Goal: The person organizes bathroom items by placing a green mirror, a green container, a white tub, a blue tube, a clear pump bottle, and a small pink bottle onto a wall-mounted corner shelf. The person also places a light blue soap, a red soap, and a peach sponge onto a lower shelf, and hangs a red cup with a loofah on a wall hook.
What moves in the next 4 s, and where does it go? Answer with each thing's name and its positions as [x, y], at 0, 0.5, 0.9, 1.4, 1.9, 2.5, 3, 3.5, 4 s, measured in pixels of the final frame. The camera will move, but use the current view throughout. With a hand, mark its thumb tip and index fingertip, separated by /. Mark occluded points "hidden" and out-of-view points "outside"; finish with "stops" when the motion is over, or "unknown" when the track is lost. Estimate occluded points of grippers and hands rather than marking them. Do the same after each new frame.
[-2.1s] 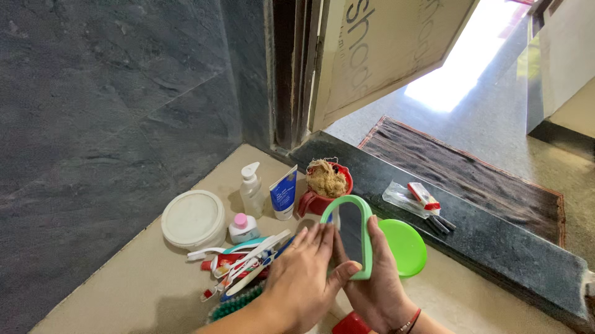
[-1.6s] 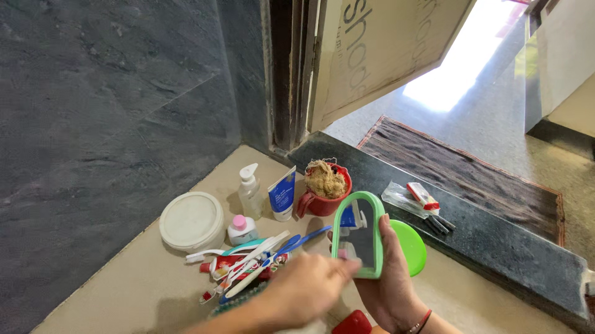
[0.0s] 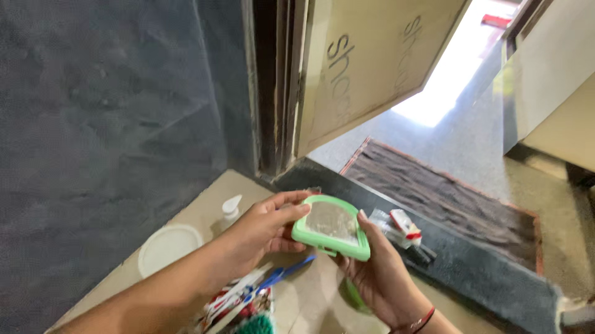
green-framed mirror: [332, 225] [381, 157] [482, 65] hidden hidden hidden hidden hidden hidden
left hand: [306, 204]/[313, 197] [356, 124]/[345, 117] outside unknown
right hand: [364, 215]/[338, 219] [425, 152]/[395, 166] [545, 68]/[488, 98] unknown

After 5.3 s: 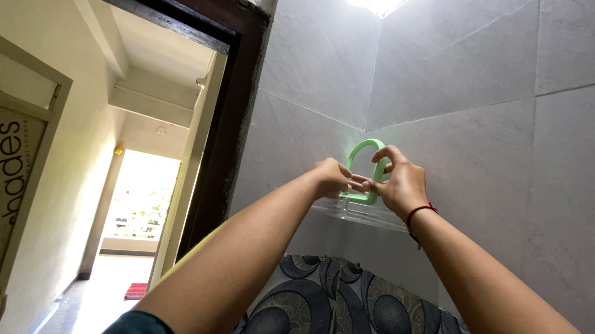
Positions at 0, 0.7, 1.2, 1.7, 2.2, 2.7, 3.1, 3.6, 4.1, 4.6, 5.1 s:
green-framed mirror: [363, 172] [370, 185] [369, 185] [368, 184] [361, 181] [360, 181] [358, 184] [356, 184] [355, 182] [358, 184] [349, 188]
left hand: [345, 188]/[349, 176] [342, 200]/[356, 189] [352, 203]/[356, 191] [348, 203]/[350, 184] [347, 194]/[348, 164] [340, 191]/[348, 158] [336, 192]/[346, 167] [335, 189]/[348, 171] [333, 190]/[343, 173] [331, 188]/[336, 164] [330, 183]/[325, 166]
right hand: [363, 187]/[375, 163] [368, 197]/[378, 179] [382, 188]/[382, 166] [374, 203]/[396, 171] [370, 197]/[390, 169] [373, 194]/[390, 177] [376, 201]/[387, 188] [377, 203]/[390, 190] [376, 206]/[384, 192] [382, 195]/[392, 185] [388, 172]/[394, 162]

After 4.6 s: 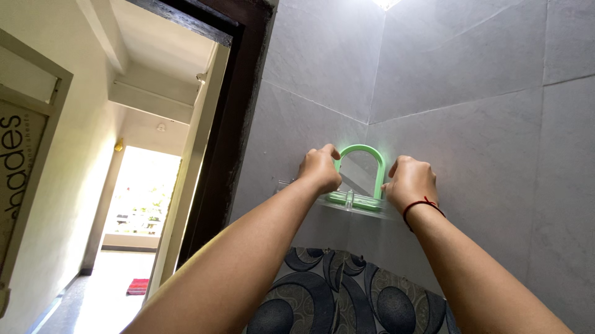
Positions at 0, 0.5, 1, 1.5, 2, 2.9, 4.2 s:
left hand: [330, 182]/[336, 158] [330, 176]/[324, 159] [296, 169]/[295, 161] [158, 208]/[164, 197] outside outside outside
right hand: [382, 188]/[393, 178] [388, 164]/[395, 154] [322, 170]/[329, 155] [154, 193]/[168, 180] outside outside outside

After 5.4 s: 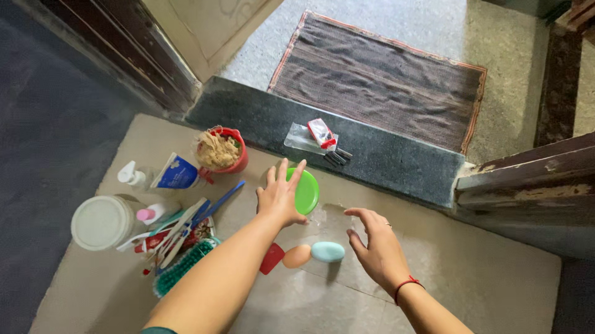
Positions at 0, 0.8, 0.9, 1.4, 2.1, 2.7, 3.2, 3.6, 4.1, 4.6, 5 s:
round green container: [299, 191] [307, 192] [313, 192] [339, 234] hidden hidden hidden hidden hidden hidden hidden
left hand: [305, 227]/[303, 160] [310, 233]/[311, 157] [314, 240]/[318, 155] [315, 318]/[363, 128] unknown
right hand: [349, 232]/[349, 214] [357, 234]/[355, 213] [360, 238]/[359, 215] [419, 253]/[410, 210] unknown

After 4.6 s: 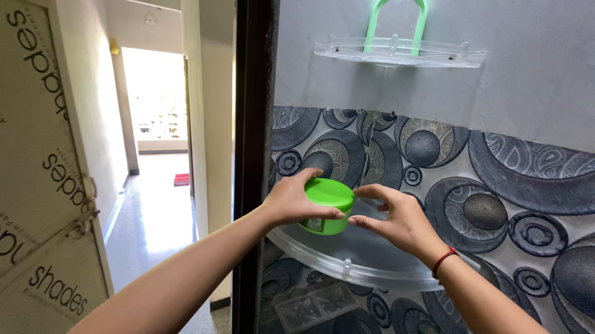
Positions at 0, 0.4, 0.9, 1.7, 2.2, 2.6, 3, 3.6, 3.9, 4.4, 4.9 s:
round green container: [325, 205] [346, 206] [360, 205] [365, 202] [356, 200] [356, 200] [356, 200] [356, 200] hidden hidden hidden
left hand: [337, 218]/[317, 172] [357, 216]/[336, 170] [372, 215]/[347, 175] [370, 231]/[355, 183] [349, 206]/[330, 162] [298, 193]/[285, 172] [215, 212]/[208, 199] [62, 312]/[61, 300] outside outside outside
right hand: [351, 222]/[356, 192] [361, 222]/[372, 193] [372, 221]/[384, 195] [378, 216]/[388, 195] [373, 215]/[385, 184] [319, 199]/[334, 168] [235, 222]/[249, 186] [88, 327]/[102, 283] outside outside outside

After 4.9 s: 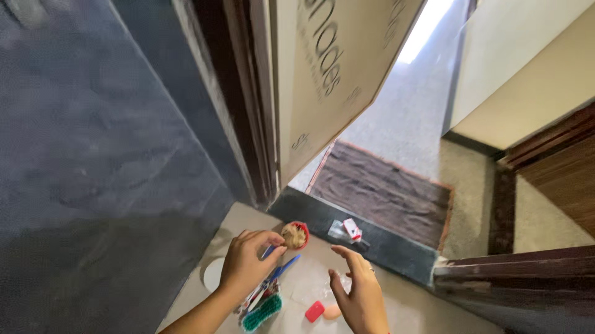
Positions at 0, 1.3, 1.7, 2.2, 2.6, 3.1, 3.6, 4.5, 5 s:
white lidded tub: [216, 275] [239, 266] [239, 261] [237, 262] [232, 253] [217, 246] [257, 290] hidden hidden
left hand: [283, 250]/[279, 242] [232, 274]/[225, 275] [231, 269]/[224, 267] [227, 270]/[219, 268] [219, 253]/[214, 253] [208, 226]/[209, 214] [227, 193]/[245, 171] unknown
right hand: [331, 272]/[337, 247] [280, 279]/[281, 265] [284, 285]/[284, 270] [288, 289]/[288, 271] [281, 281]/[284, 249] [251, 296]/[267, 214] [282, 320]/[358, 166] unknown

